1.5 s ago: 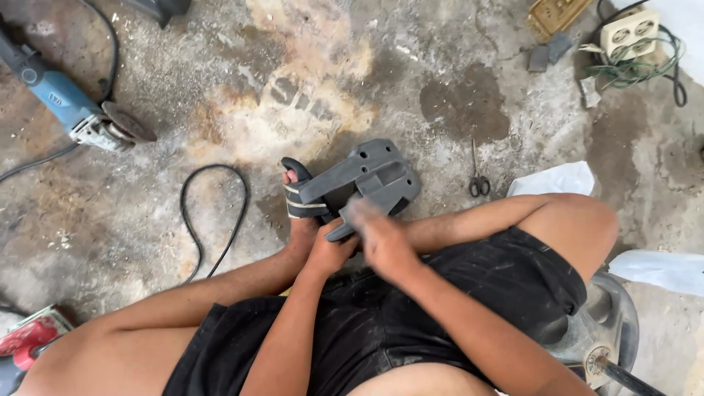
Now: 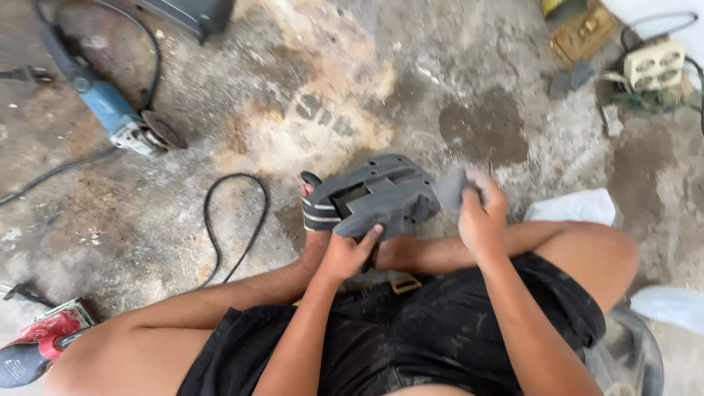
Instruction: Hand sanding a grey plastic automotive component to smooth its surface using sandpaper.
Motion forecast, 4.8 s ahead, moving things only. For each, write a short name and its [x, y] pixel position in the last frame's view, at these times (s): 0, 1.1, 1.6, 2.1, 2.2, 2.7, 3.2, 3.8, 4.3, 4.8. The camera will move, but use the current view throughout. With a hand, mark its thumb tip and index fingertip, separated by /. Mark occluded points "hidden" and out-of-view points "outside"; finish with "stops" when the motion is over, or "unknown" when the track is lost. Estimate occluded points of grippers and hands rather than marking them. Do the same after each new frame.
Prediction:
grey plastic steering column cover: [376, 195] [369, 198] [344, 182] [357, 203] [357, 204] [362, 214] [370, 196] [371, 203] [393, 218] [403, 230]
small grey sandpaper piece: [449, 189] [427, 199] [423, 188] [427, 193] [427, 193] [431, 194] [439, 226] [415, 250] [420, 319] [421, 339]
left hand: [378, 226]/[381, 216] [388, 237]/[378, 218] [318, 198]/[314, 204] [316, 217]/[331, 226] [314, 218]/[328, 224] [321, 231]/[341, 214] [327, 273]/[344, 211] [327, 249]/[348, 208] [306, 251]/[325, 219] [309, 247]/[328, 218]
right hand: [467, 186]/[462, 166] [440, 173]/[425, 193] [428, 161]/[421, 173] [430, 166]/[403, 171] [429, 170]/[404, 174] [435, 170]/[421, 174] [424, 200]/[410, 183] [371, 267]/[377, 224] [363, 338]/[386, 296] [357, 363]/[390, 325]

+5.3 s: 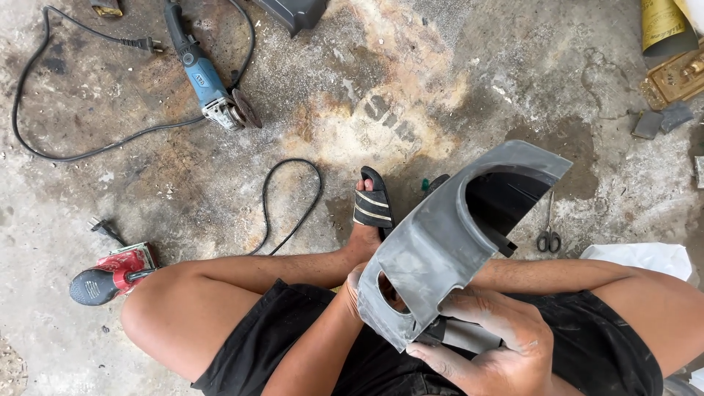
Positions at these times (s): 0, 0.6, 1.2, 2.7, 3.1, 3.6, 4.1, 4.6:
grey plastic steering column cover: [456, 236] [460, 234] [447, 194] [333, 142] [389, 182] [399, 181] [367, 154] [414, 202]
small grey sandpaper piece: [469, 335] [473, 331] [498, 257] [496, 208] [493, 195] [438, 201] [494, 190] [497, 211]
left hand: [345, 235]/[369, 214] [373, 254]/[401, 227] [377, 260]/[408, 232] [374, 214]/[368, 207] [417, 230]/[409, 217] [420, 245]/[421, 223] [396, 216]/[383, 199] [405, 264]/[408, 238]
right hand: [406, 344]/[433, 301] [412, 338]/[440, 302] [477, 254]/[483, 218] [497, 190]/[491, 168] [484, 193]/[489, 182] [449, 225]/[422, 198] [500, 203]/[481, 182] [495, 195]/[478, 198]

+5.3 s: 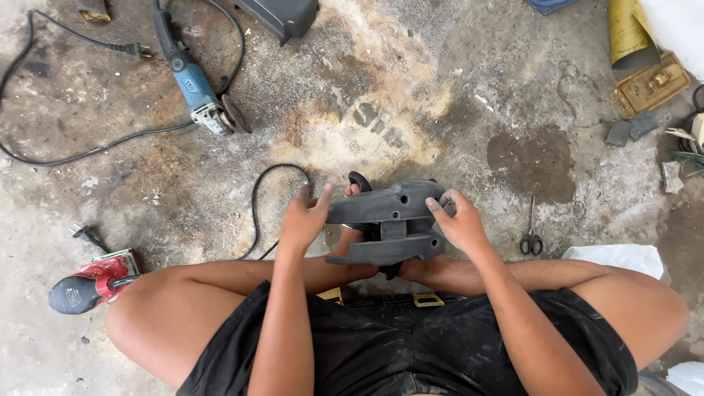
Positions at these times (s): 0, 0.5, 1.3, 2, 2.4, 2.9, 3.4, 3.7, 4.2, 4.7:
grey plastic steering column cover: [391, 222] [399, 231] [415, 184] [401, 209] [408, 219] [406, 219] [408, 216] [409, 213] [408, 208] [409, 206]
small grey sandpaper piece: [448, 206] [455, 222] hidden hidden [385, 214] hidden hidden hidden [381, 241] [384, 232]
left hand: [332, 183]/[313, 187] [372, 208]/[358, 215] [387, 201]/[369, 191] [363, 216]/[356, 206] [371, 214]/[364, 216] [369, 213]/[369, 209] [374, 219]/[376, 216] [372, 219]/[378, 221] [370, 213]/[383, 216] [375, 214]/[377, 196]
right hand: [430, 201]/[439, 206] [457, 216]/[443, 209] [409, 225]/[394, 197] [376, 260]/[358, 236] [390, 240]/[375, 222] [393, 240]/[381, 216] [401, 234]/[385, 213] [391, 253]/[372, 236] [386, 270]/[369, 261] [393, 253]/[373, 239]

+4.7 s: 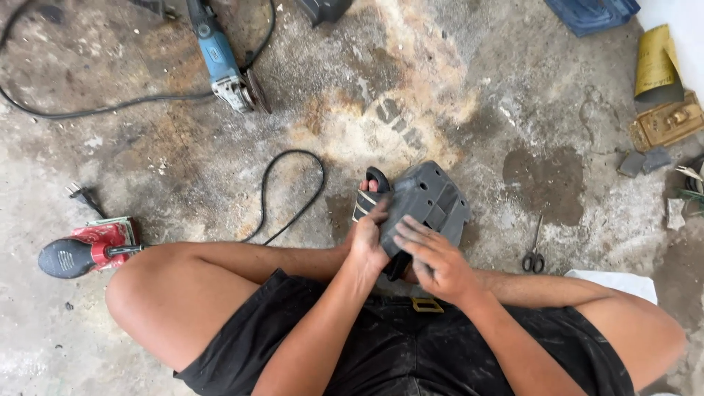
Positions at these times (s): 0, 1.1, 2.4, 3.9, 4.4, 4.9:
small grey sandpaper piece: [405, 233] [424, 233] [408, 241] [419, 239] [410, 252] [422, 242]
left hand: [390, 212]/[392, 195] [421, 228]/[425, 208] [427, 224]/[427, 206] [438, 232]/[432, 212] stops
right hand: [412, 256]/[393, 239] [416, 251]/[404, 233] [417, 254]/[394, 250] [423, 247]/[409, 253] [413, 255]/[401, 267] [430, 243]/[413, 255]

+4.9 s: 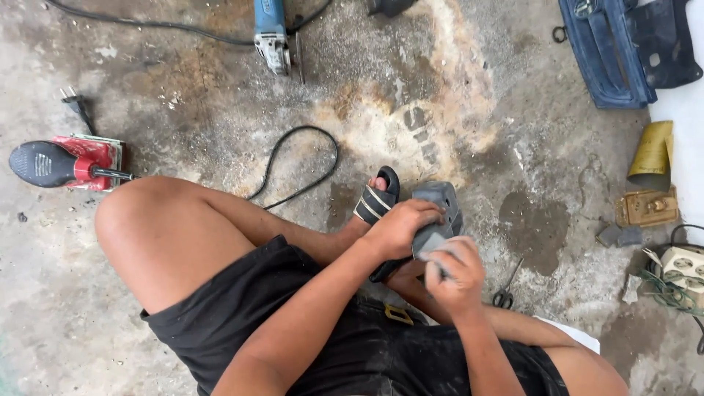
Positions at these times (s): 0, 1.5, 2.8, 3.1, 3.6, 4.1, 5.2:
grey plastic steering column cover: [437, 217] [435, 218] [439, 218] [441, 225] [441, 229] [442, 229] [436, 236]
small grey sandpaper piece: [433, 246] [420, 255] [431, 246] [419, 234] hidden hidden [400, 231]
left hand: [440, 244]/[441, 225] [433, 241]/[445, 222] [432, 242]/[435, 206] [414, 240]/[425, 213] [399, 251]/[419, 211] [404, 246]/[423, 210] [394, 236]/[406, 217]
right hand: [440, 249]/[422, 257] [418, 262]/[405, 263] [429, 255]/[419, 238] [420, 257]/[408, 230] [432, 246]/[430, 217] [444, 231]/[444, 208] [402, 254]/[386, 235]

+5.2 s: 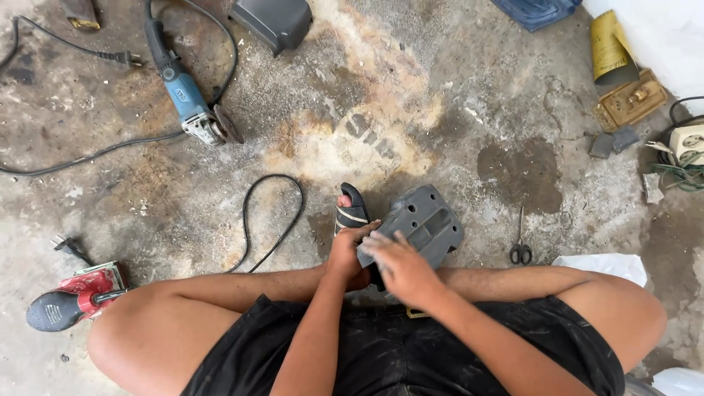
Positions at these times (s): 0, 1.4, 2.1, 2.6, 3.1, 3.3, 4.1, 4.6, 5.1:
grey plastic steering column cover: [414, 229] [417, 226] [386, 232] [396, 228] stops
left hand: [375, 245]/[379, 224] [413, 239]/[380, 223] [368, 262]/[345, 231] [367, 264]/[356, 221] [368, 264]/[356, 222] [367, 265]/[356, 223] [365, 265]/[350, 223] stops
right hand: [382, 263]/[361, 251] [424, 220]/[420, 201] [391, 249]/[377, 224] [384, 260]/[381, 232] [401, 239]/[403, 213] [389, 247]/[387, 222] [400, 231]/[399, 202] [402, 205]/[398, 180] [387, 240]/[370, 219]

